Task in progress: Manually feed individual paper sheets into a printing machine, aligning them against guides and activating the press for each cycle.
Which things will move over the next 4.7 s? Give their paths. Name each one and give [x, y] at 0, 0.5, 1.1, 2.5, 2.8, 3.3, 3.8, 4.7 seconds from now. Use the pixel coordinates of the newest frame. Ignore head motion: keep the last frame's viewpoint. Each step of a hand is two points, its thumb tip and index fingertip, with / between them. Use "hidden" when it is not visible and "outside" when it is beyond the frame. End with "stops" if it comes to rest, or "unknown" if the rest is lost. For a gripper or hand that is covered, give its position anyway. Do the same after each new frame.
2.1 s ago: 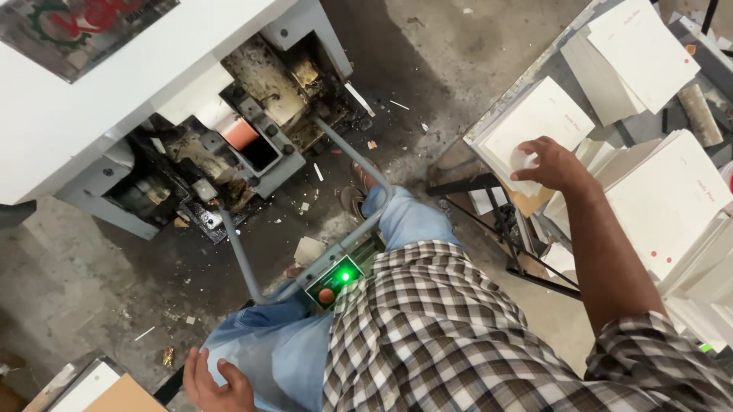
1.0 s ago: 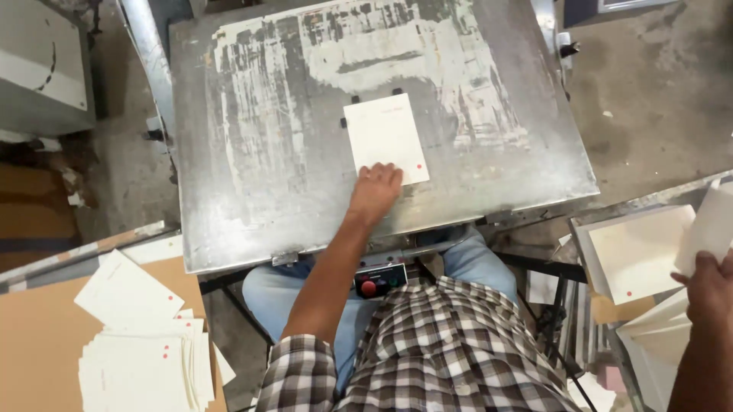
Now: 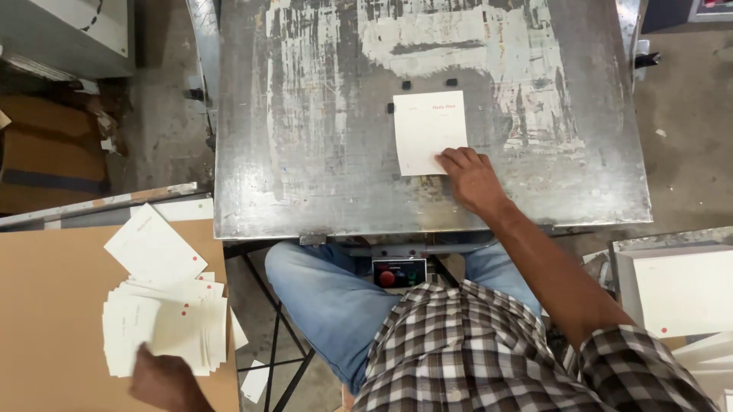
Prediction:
white printed paper sheet: [137, 328] [150, 341] [155, 341] [155, 341] [155, 341] [155, 341] [155, 341] hidden
white printed paper sheet: [431, 133] [428, 132] [433, 137] hidden hidden [468, 75] [439, 137] [127, 359]
white printed paper sheet: [687, 294] [687, 294] [687, 294] [725, 298] [721, 298] [721, 305] outside [422, 140]
left hand: [155, 359]/[148, 350] [200, 343]/[175, 333] [246, 333]/[230, 318] [324, 268]/[323, 250] [334, 262]/[335, 242] [454, 172]/[458, 160] [427, 181]/[436, 167] [161, 371]/[164, 363]
right hand: [457, 174]/[442, 157] [454, 174]/[439, 157] [424, 163]/[436, 132] [635, 313]/[664, 296] [633, 314]/[657, 295] [673, 327]/[667, 313] [728, 276]/outside [454, 179]/[437, 163]

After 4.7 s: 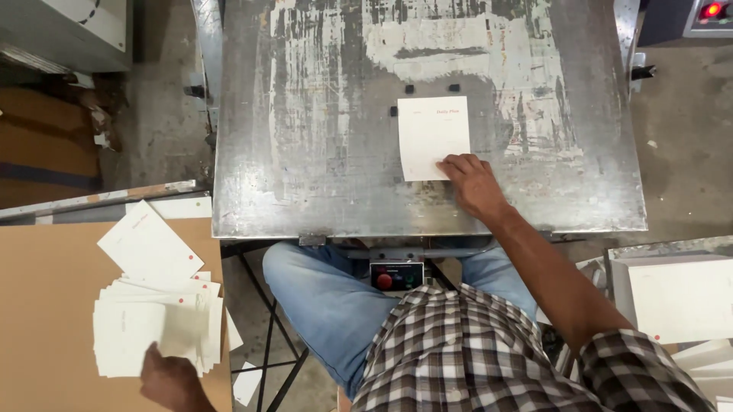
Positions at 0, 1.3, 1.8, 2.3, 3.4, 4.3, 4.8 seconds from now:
white printed paper sheet: [129, 338] [127, 348] [186, 332] [186, 332] [186, 332] [186, 332] hidden
white printed paper sheet: [434, 138] [438, 111] hidden hidden [462, 130] [183, 183] [136, 335]
white printed paper sheet: [684, 302] [684, 302] [684, 302] [727, 307] [711, 306] [472, 153] [441, 131]
left hand: [153, 359]/[156, 351] [188, 357]/[176, 344] unknown
right hand: [460, 181]/[443, 164] [443, 147]/[445, 119] [466, 140]/[469, 117] [617, 306]/[671, 296] [665, 327]/[665, 314] [486, 200]/[472, 178] [460, 173]/[446, 158]

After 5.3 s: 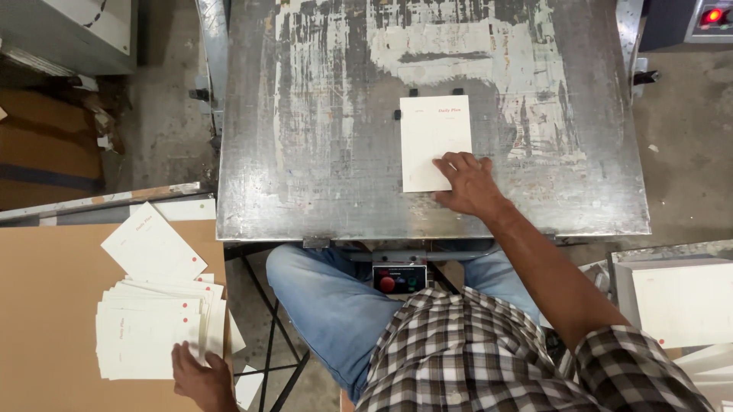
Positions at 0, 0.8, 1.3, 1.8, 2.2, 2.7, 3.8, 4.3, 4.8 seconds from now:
white printed paper sheet: [149, 339] [180, 294] [180, 294] [180, 294] [180, 294] [180, 294] hidden hidden hidden
white printed paper sheet: [436, 143] [492, 21] hidden hidden hidden [454, 138] [136, 345] [150, 348] [148, 351]
white printed paper sheet: [686, 306] [686, 306] [704, 304] [698, 309] [697, 312] outside [435, 146] [435, 146] [430, 152]
left hand: [207, 354]/[184, 345] [266, 288]/[256, 271] [301, 265]/[300, 251] [313, 268]/[313, 252] [375, 238]/[384, 221] [445, 190]/[441, 156] [163, 373]/[160, 362] [206, 357]/[183, 348] [247, 346]/[234, 332]
right hand: [438, 193]/[439, 161] [496, 114]/[520, 81] [616, 307]/[663, 295] [633, 329]/[655, 310] [642, 331]/[656, 313] [713, 332]/[712, 328] [457, 188]/[442, 170] [456, 187]/[441, 171] [422, 179]/[432, 148]

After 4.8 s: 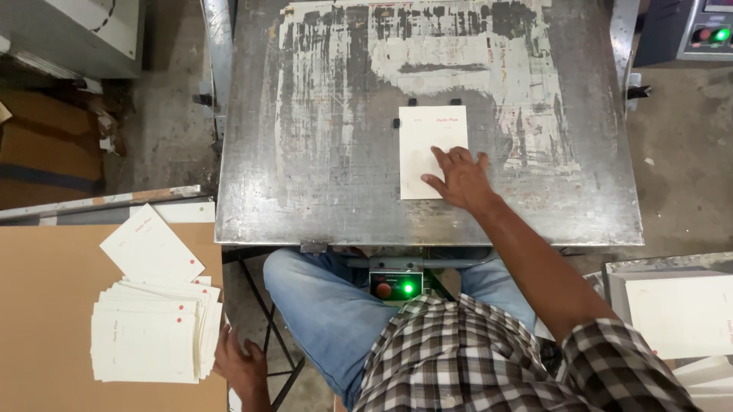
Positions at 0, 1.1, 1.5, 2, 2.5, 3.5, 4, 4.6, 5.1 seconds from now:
white printed paper sheet: [434, 151] hidden hidden hidden [456, 145] [100, 304] [139, 338] [145, 343] [145, 343]
white printed paper sheet: [681, 316] [720, 319] [706, 321] [705, 331] outside [438, 150] [431, 148] [431, 146] [479, 70]
left hand: [247, 341]/[234, 327] [257, 275]/[253, 262] [269, 277]/[267, 262] [356, 239]/[364, 223] [439, 192]/[436, 160] [107, 347]/[112, 336] [185, 347]/[179, 335] [229, 341]/[216, 327] [242, 296]/[233, 281]
right hand: [425, 178]/[436, 148] [611, 315]/[659, 304] [628, 339]/[657, 321] [645, 349]/[658, 329] [730, 343]/[722, 338] [461, 198]/[444, 176] [454, 193]/[438, 173] [434, 199]/[434, 169] [473, 135]/[491, 105]

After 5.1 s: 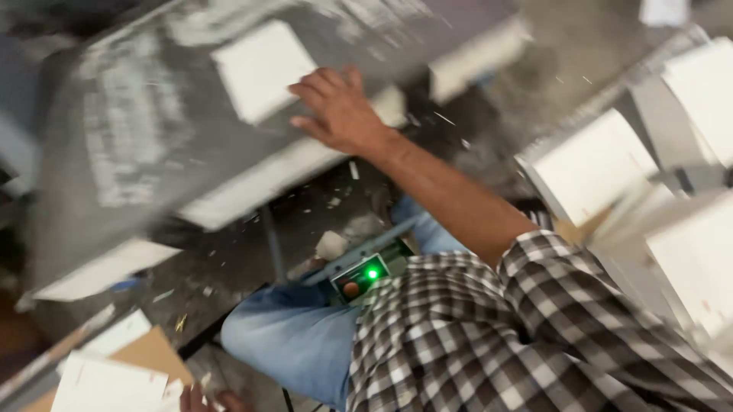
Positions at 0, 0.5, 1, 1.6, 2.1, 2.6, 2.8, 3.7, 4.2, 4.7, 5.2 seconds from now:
white printed paper sheet: [266, 71] hidden hidden hidden [296, 163] [220, 226] [13, 378] outside stops
white printed paper sheet: [593, 167] [595, 162] [596, 168] [604, 168] [630, 143] [383, 108] [325, 161] [298, 159] [301, 162] [256, 54] hidden
white printed paper sheet: hidden hidden hidden hidden [581, 178] [581, 178] [581, 178] [581, 178] [581, 178] [581, 178] [602, 166]
left hand: [217, 385]/[198, 380] [221, 364]/[204, 357] [232, 356]/[219, 346] [285, 255]/[283, 233] [331, 199]/[325, 181] [234, 237]/[241, 220] [92, 393]/[93, 381] outside outside [218, 394]/[198, 386] [233, 351]/[216, 342]
right hand: [303, 128]/[301, 92] [533, 200]/[560, 172] [562, 211]/[571, 187] [575, 209]/[574, 189] [627, 168]/[625, 167] [433, 149]/[418, 130] [370, 187]/[348, 173] [343, 184]/[322, 173] [339, 201]/[321, 174] [317, 134]/[312, 98] [539, 206]/[570, 174]

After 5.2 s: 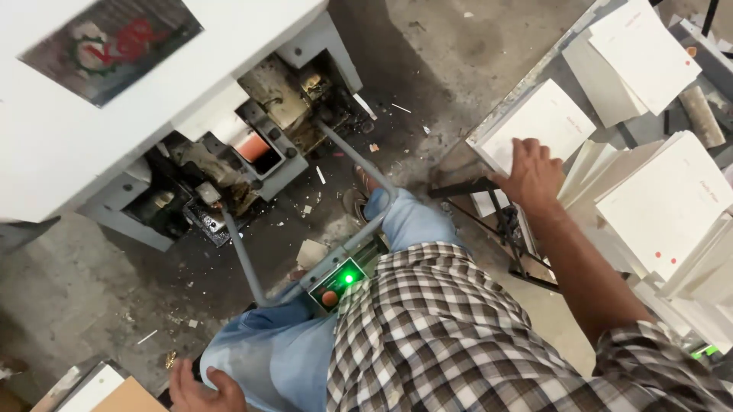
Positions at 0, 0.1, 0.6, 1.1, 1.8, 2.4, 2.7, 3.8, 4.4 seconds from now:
white printed paper sheet: hidden hidden hidden hidden [240, 182] outside outside outside hidden
white printed paper sheet: [537, 129] [538, 131] [542, 138] [551, 136] [476, 68] [251, 176] [236, 181] [229, 170] hidden
left hand: [207, 369]/[187, 363] [213, 363]/[195, 357] [222, 353]/[203, 342] [244, 237]/[237, 222] [268, 211]/[266, 193] outside outside outside [198, 389]/[180, 385]
right hand: [490, 178]/[514, 142] [501, 182]/[521, 149] [516, 183]/[521, 155] [537, 175]/[532, 162] [498, 101]/[495, 93] [314, 193]/[286, 187] [300, 193]/[274, 189] [246, 184]/[244, 151] [437, 172]/[444, 148]

